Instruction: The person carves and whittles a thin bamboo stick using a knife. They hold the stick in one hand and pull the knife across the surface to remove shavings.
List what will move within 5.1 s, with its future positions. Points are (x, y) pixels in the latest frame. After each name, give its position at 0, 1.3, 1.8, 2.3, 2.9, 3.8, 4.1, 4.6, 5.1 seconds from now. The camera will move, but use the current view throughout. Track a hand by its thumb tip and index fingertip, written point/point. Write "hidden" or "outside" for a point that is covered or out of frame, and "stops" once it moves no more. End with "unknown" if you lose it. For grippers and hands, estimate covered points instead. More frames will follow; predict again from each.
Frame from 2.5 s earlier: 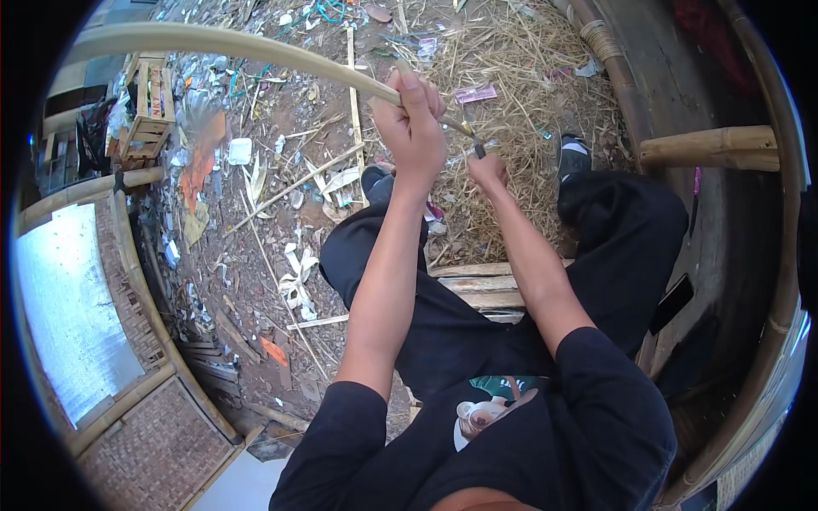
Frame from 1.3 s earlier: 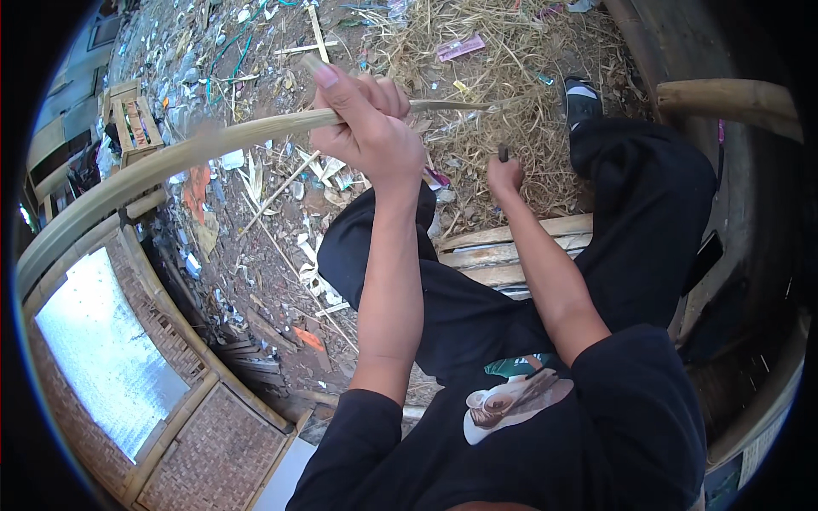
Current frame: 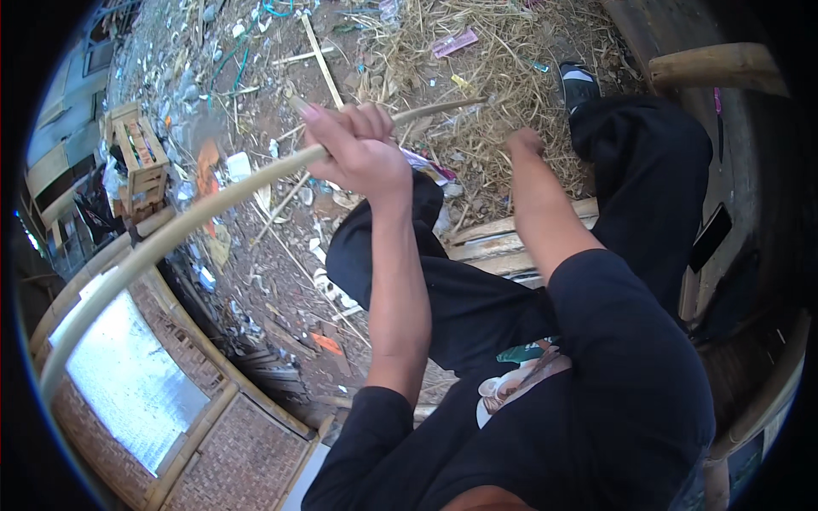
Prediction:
thin bamboo stick: (311, 155) hidden (310, 151) (306, 146) (294, 145) stops
black-handled knife: hidden (472, 118) (482, 131) (474, 120) (468, 118) (479, 109) (459, 26) (482, 121) (473, 49)
right hand: (502, 135)/(506, 137) (478, 123)/(484, 124) (481, 132)/(490, 130) (479, 131)/(487, 124) (475, 129)/(481, 134) (476, 126)/(482, 133) (453, 57)/(459, 53) (490, 139)/(493, 139) (454, 80)/(458, 67)

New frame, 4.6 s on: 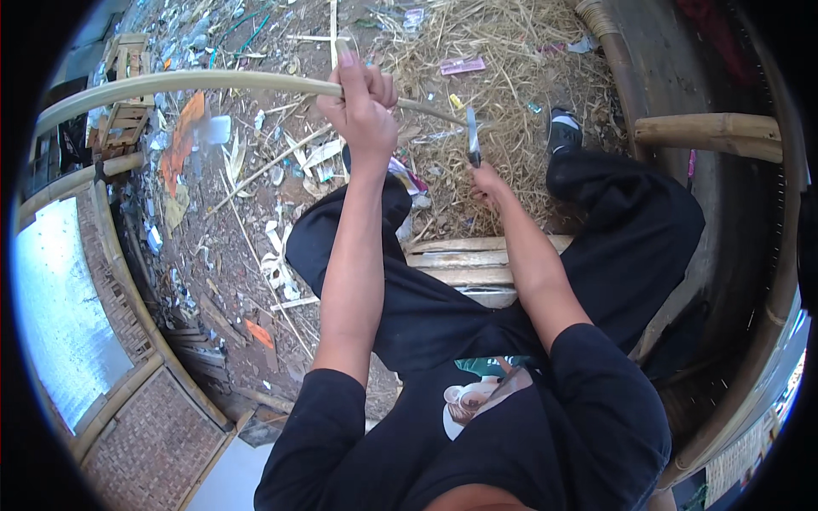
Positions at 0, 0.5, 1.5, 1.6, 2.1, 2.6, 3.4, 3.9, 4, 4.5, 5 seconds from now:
thin bamboo stick: (329, 88) (330, 87) (347, 89) (344, 87) (347, 91) (348, 89) (341, 96) (256, 183) (244, 202) (363, 221) (423, 170)
black-handled knife: (473, 143) (499, 70) (486, 155) (479, 144) (501, 111) (502, 127) (494, 156) (505, 126) (502, 103) (496, 29) outside
left hand: (339, 50)/(359, 88) (343, 53)/(363, 89) (369, 53)/(385, 92) (366, 56)/(382, 93) (367, 52)/(382, 92) (364, 53)/(381, 93) (351, 61)/(370, 101) (153, 218)/(204, 205) (149, 252)/(197, 231) (300, 280)/(329, 244) (429, 200)/(410, 182)
right hand: (476, 161)/(478, 163) (474, 91)/(479, 82) (486, 160)/(490, 158) (482, 160)/(485, 160) (488, 122)/(494, 119) (486, 144)/(486, 153) (491, 173)/(497, 176) (492, 148)/(489, 152) (495, 121)/(489, 130) (450, 47)/(459, 63) (470, 22)/(481, 36)

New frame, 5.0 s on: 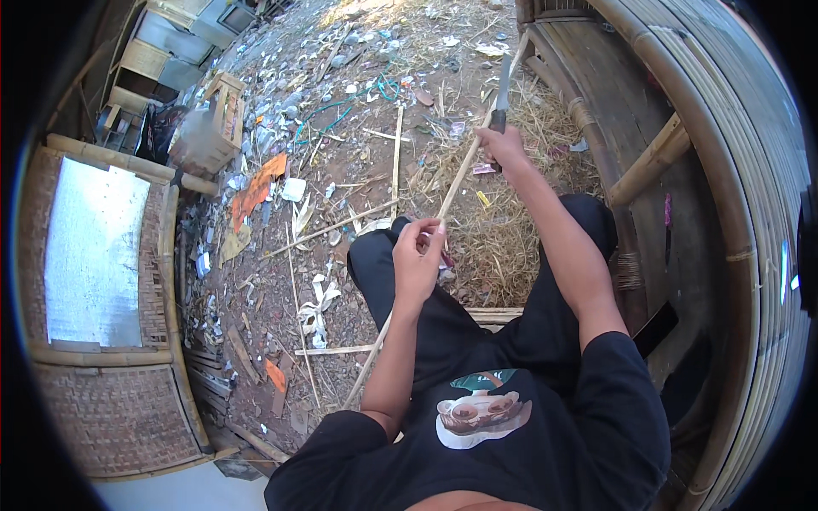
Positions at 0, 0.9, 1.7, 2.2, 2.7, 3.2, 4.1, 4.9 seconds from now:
thin bamboo stick: (442, 215) (460, 203) (453, 211) (459, 218) (457, 226) (454, 264) (449, 268) (452, 305)
black-handled knife: (501, 106) (474, 157) (470, 195) (467, 203) (470, 202) (492, 174) (475, 178) (509, 167)
left hand: (442, 226)/(432, 217) (462, 200)/(474, 202) (473, 206)/(458, 216) (478, 223)/(464, 219) (475, 234)/(463, 224) (470, 287)/(459, 275) (468, 274)/(455, 281) (464, 330)/(445, 324)
right hand: (476, 125)/(484, 133) (485, 168)/(498, 170) (492, 201)/(498, 198) (491, 203)/(494, 203) (495, 192)/(496, 196) (520, 170)/(522, 174) (498, 187)/(504, 187) (524, 176)/(525, 177)

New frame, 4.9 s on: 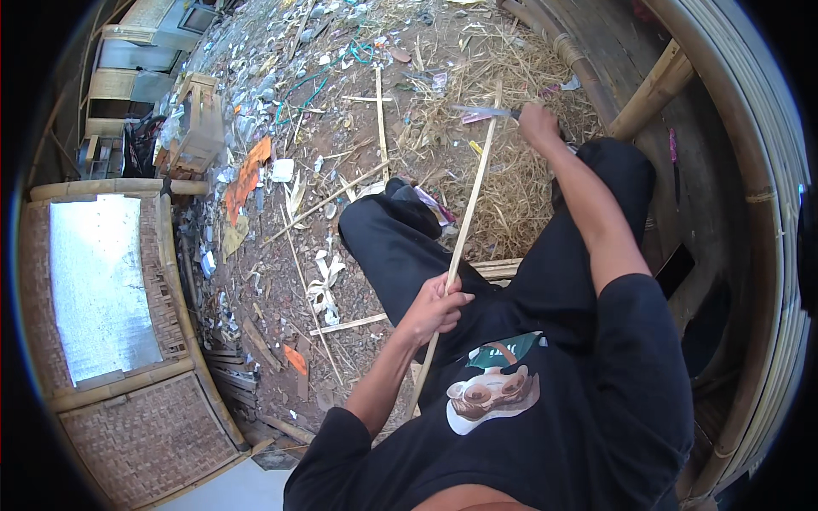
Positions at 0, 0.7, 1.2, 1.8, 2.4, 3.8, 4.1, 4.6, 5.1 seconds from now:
thin bamboo stick: (455, 264) (453, 211) (449, 193) (456, 223) (456, 275) (442, 240) (449, 265) (445, 302) (445, 288)
black-handled knife: (498, 111) (460, 139) (453, 172) (475, 148) (494, 129) (462, 148) (475, 136) (485, 142) (465, 132)
left hand: (470, 290)/(450, 285) (462, 203)/(467, 209) (455, 188)/(455, 212) (457, 218)/(457, 231) (457, 287)/(453, 302) (447, 240)/(447, 256) (452, 273)/(450, 289) (446, 321)/(443, 333) (446, 299)/(443, 314)
right hand: (516, 119)/(517, 120) (491, 146)/(495, 143) (482, 172)/(486, 169) (492, 149)/(496, 149) (516, 127)/(518, 129) (484, 152)/(488, 152) (497, 136)/(499, 136) (509, 137)/(513, 135) (486, 146)/(497, 145)

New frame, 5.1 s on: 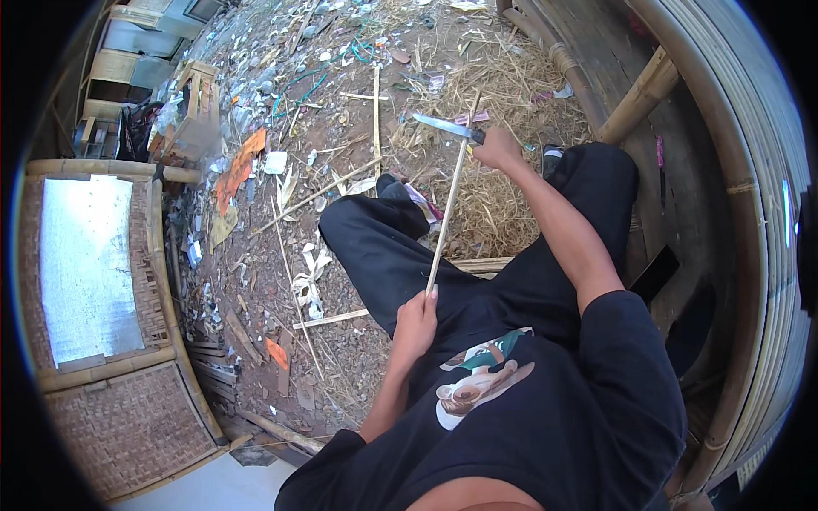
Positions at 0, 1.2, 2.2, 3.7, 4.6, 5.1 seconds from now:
thin bamboo stick: (432, 277) (430, 326) (439, 283) (431, 298) (434, 278) (428, 304)
black-handled knife: (460, 130) (526, 117) (461, 134) (467, 132) (478, 115) (515, 91)
left hand: (433, 288)/(429, 304) (425, 347)/(423, 356) (439, 305)/(435, 319) (433, 316)/(432, 334) (432, 310)/(432, 332) (432, 340)/(435, 360)
right hand: (480, 145)/(490, 145) (535, 123)/(538, 126) (487, 136)/(490, 136) (488, 139)/(495, 138) (486, 146)/(490, 149) (538, 99)/(543, 100)

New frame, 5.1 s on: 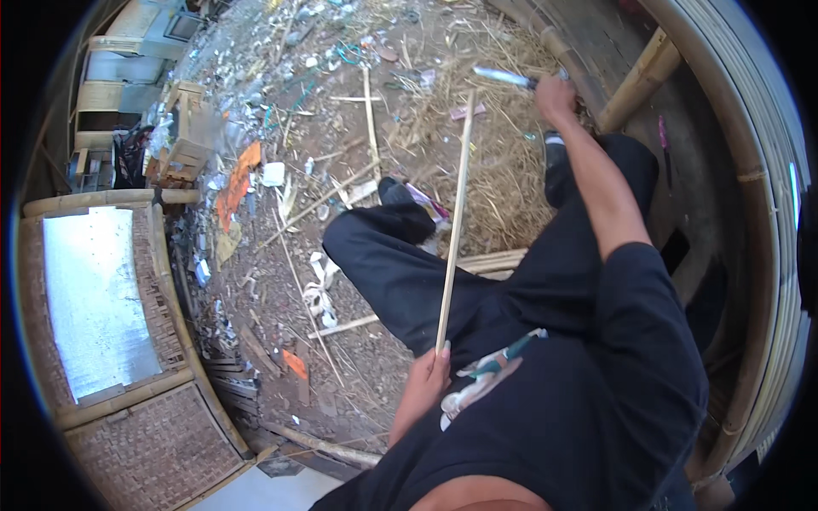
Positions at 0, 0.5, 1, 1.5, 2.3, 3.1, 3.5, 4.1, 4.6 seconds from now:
thin bamboo stick: (446, 307) (441, 264) (440, 224) (443, 212) (450, 206) (453, 212) (455, 208) stops
black-handled knife: (520, 80) (486, 91) (429, 183) (424, 180) (451, 171) (471, 154) (451, 187) (444, 190) (450, 187)
left hand: (452, 343)/(455, 362) (440, 299)/(445, 319) (456, 228)/(459, 227) (452, 214)/(459, 217) (455, 212)/(459, 207) (458, 221)/(452, 204) (459, 213)/(452, 197) (457, 206)/(459, 197) (458, 206)/(458, 204)
right hand: (544, 88)/(549, 88) (482, 113)/(494, 130) (438, 195)/(448, 180) (452, 168)/(448, 157) (476, 177)/(485, 173) (490, 165)/(494, 164) (476, 188)/(483, 183) (468, 187)/(475, 184) (477, 180)/(481, 178)

